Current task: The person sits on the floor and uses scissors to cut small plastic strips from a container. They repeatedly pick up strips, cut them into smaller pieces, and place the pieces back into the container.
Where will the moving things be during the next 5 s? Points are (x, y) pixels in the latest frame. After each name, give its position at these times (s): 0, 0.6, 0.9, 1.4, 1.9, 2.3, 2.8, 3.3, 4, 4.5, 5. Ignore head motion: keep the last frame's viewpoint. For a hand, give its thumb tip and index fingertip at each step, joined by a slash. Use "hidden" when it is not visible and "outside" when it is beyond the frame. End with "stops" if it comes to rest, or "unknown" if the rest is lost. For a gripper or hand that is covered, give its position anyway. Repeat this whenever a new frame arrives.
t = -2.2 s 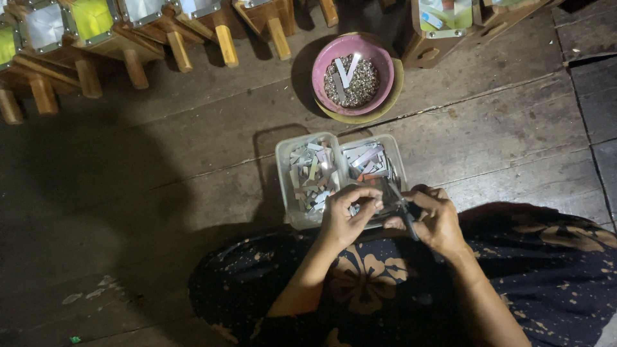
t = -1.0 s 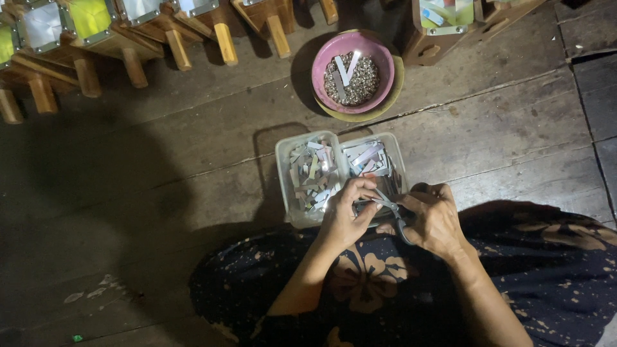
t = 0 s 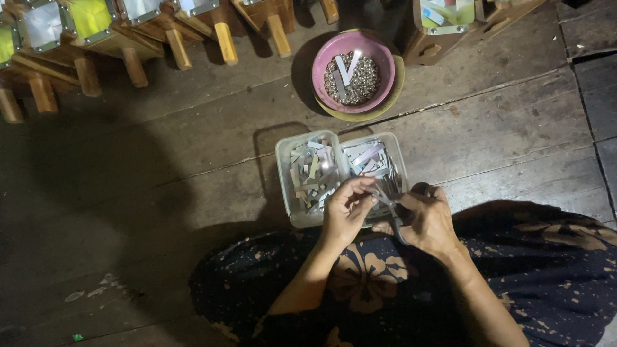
scissors with dark handles: (392, 207) (394, 209) (394, 209) (395, 208) (398, 206) (395, 209) (395, 210) (396, 209) (415, 212) (389, 231) (377, 226)
left hand: (376, 197)/(371, 181) (379, 202)/(375, 183) (381, 203)/(373, 184) (383, 201)/(371, 183) (380, 198)/(370, 181) (380, 202)/(374, 183) (380, 205)/(374, 188) (383, 206)/(375, 190) (377, 219)/(375, 217) (348, 245)/(366, 229) (347, 216)/(343, 216)
right hand: (391, 229)/(395, 208) (398, 221)/(392, 202) (399, 223)/(391, 201) (394, 226)/(397, 202) (391, 224)/(396, 200) (402, 225)/(398, 206) (392, 226)/(394, 204) (399, 224)/(390, 204) (394, 222)/(403, 201) (381, 241)/(385, 225) (366, 233)/(367, 217)

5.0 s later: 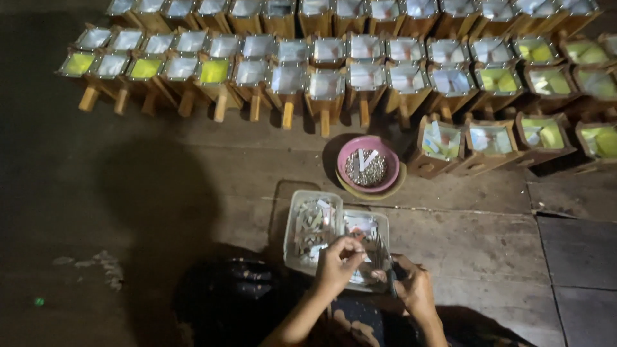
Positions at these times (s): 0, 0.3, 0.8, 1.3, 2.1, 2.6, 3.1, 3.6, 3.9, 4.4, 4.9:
scissors with dark handles: (390, 269) (376, 246) (372, 225) (372, 220) (372, 221) (381, 218) (373, 225) stops
white plastic strip: (361, 253) (361, 234) (356, 212) (356, 208) (358, 210) (359, 210) (358, 215) (354, 217) (354, 217) (352, 212) (354, 207)
left hand: (364, 254)/(361, 253) (360, 234)/(366, 227) (359, 219)/(353, 203) (360, 216)/(353, 201) (364, 217)/(355, 202) (359, 215)/(352, 199) (359, 220)/(356, 202) (358, 222)/(356, 204) (358, 221)/(357, 204) (362, 215)/(354, 199) (352, 208)/(346, 198)
right hand: (379, 274)/(381, 259) (362, 259)/(370, 239) (364, 240)/(374, 220) (366, 236)/(375, 215) (382, 241)/(376, 226) (363, 237)/(370, 221) (378, 244)/(374, 226) (382, 240)/(372, 222) (384, 241)/(372, 224) (377, 242)/(374, 225) (356, 234)/(363, 220)

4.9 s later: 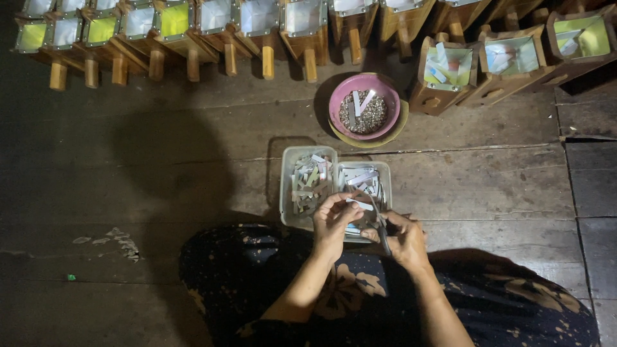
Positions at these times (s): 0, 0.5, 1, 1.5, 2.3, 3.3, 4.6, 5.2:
scissors with dark handles: (380, 224) (376, 225) (377, 224) (377, 226) (384, 223) (380, 229) (407, 216) (399, 220)
white plastic strip: (360, 204) (363, 211) (363, 210) (363, 212) (365, 212) (361, 218) hidden (310, 195)
left hand: (357, 205)/(351, 195) (365, 216)/(362, 199) (370, 221)/(363, 206) (368, 220)/(361, 205) (367, 215)/(359, 199) (366, 225)/(361, 207) (376, 200)/(375, 201) (373, 212)/(378, 209)
right hand: (359, 232)/(367, 218) (389, 242)/(380, 223) (387, 241)/(379, 221) (383, 240)/(377, 221) (382, 241)/(383, 222) (390, 245)/(380, 228) (402, 235)/(406, 214) (395, 237)/(401, 214)

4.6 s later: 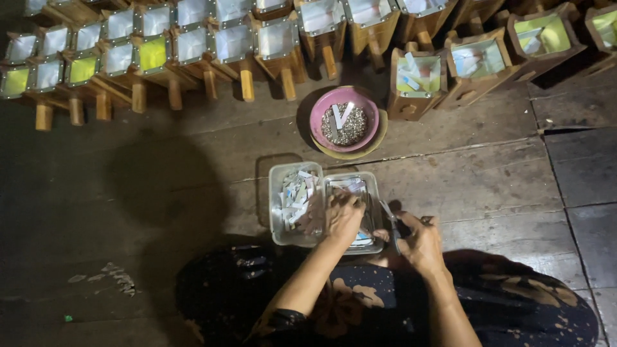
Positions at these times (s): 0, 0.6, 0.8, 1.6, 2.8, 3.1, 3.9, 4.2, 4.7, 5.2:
scissors with dark handles: (393, 223) (386, 227) (375, 234) stops
pale green plastic strip: hidden (357, 213) (360, 222) (360, 225) (358, 219) (355, 220) (351, 215) (350, 218) (350, 222) (346, 220)
left hand: (362, 209)/(361, 210) (357, 223)/(361, 219) (364, 224)/(364, 219) (368, 227)/(367, 226) (360, 222)/(356, 208) (358, 225)/(353, 209) (354, 221)/(347, 209) (350, 217)/(343, 212) (350, 218)/(346, 205) (339, 211)/(336, 206)
right hand: (391, 242)/(392, 221) (383, 244)/(387, 221) (372, 249)/(376, 233) (378, 249)/(376, 234) (376, 253)/(376, 234) (380, 251)/(373, 233) (374, 255)/(373, 235) (356, 246)/(359, 228) (355, 255)/(364, 238) (351, 255)/(361, 234)

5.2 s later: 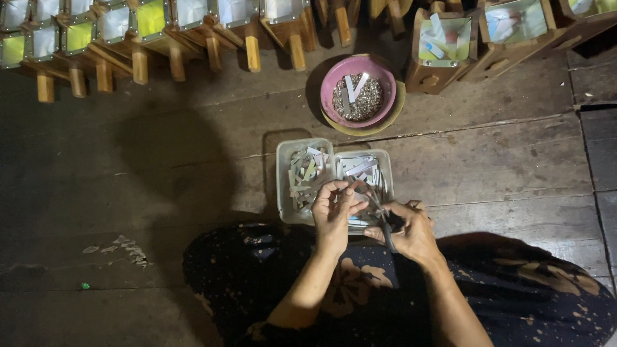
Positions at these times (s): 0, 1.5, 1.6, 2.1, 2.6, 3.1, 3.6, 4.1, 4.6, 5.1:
scissors with dark handles: (382, 214) (379, 214) (379, 214) (380, 214) (382, 213) (382, 215) (382, 216) (382, 217) (385, 214) (411, 204)
pale green plastic strip: (357, 198) (363, 201) (363, 201) (367, 205) (368, 203) (363, 204) (363, 205) (362, 206) (362, 203) (325, 191)
left hand: (350, 189)/(347, 184) (371, 205)/(365, 189) (372, 206)/(365, 189) (377, 210)/(368, 196) (373, 208)/(364, 196) (370, 208)/(363, 191) (371, 211)/(367, 193) (368, 212)/(364, 195) (367, 211)/(360, 195) (375, 215)/(375, 213)
right hand: (361, 234)/(372, 213) (381, 227)/(381, 207) (381, 227)/(381, 208) (389, 228)/(383, 211) (389, 231)/(384, 211) (389, 231)/(385, 217) (392, 231)/(382, 213) (392, 232)/(384, 215) (394, 233)/(392, 220) (394, 219)/(405, 202)

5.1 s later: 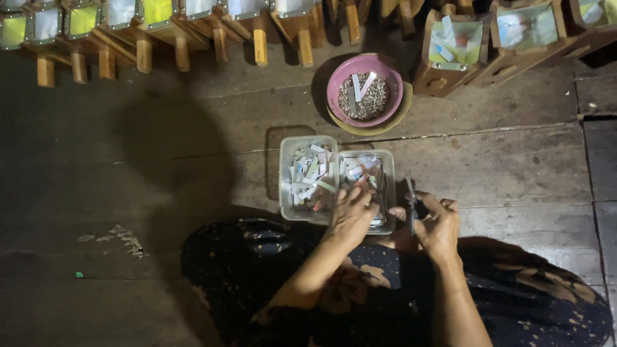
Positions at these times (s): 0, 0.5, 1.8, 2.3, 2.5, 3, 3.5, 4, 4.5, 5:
scissors with dark handles: (413, 202) (412, 205) (386, 211) (386, 212) (387, 211) (389, 211) (392, 208) (387, 214) (388, 213) (392, 211)
left hand: (377, 211)/(378, 209) (378, 208)/(379, 203) (379, 203)/(379, 195) (385, 207)/(383, 203) (385, 207)/(384, 202) (385, 206)/(381, 202) (374, 200)/(369, 187) (377, 206)/(368, 192) (376, 205)/(366, 190) (367, 198)/(361, 191)
right hand: (395, 216)/(407, 200) (391, 217)/(403, 204) (390, 227)/(389, 209) (397, 228)/(390, 209) (394, 225)/(391, 210) (396, 229)/(391, 210) (380, 231)/(388, 211) (396, 235)/(390, 219) (394, 232)/(391, 217) (369, 227)/(379, 210)

